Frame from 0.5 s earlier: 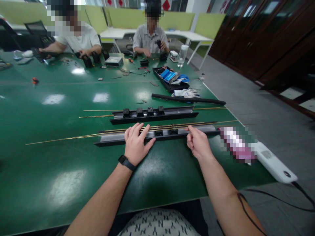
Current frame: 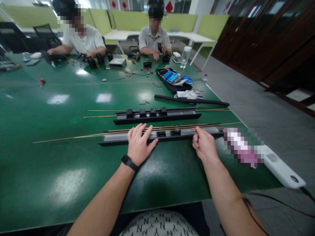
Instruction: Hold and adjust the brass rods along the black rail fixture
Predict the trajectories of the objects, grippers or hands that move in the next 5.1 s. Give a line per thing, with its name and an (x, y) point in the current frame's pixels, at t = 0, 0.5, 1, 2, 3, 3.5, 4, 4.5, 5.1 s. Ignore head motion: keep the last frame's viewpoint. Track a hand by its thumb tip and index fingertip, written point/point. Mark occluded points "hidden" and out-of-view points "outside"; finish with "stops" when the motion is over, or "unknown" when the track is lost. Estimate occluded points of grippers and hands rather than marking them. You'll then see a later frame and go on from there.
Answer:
thin brass rod: (195, 129) (191, 129) stops
right hand: (195, 126)/(193, 130) (190, 126)/(188, 130) (190, 126)/(188, 130) (191, 126)/(189, 130) (190, 127)/(187, 130) (192, 126)/(189, 130) (188, 127)/(185, 130) (191, 126)/(188, 130) (190, 126)/(188, 130)

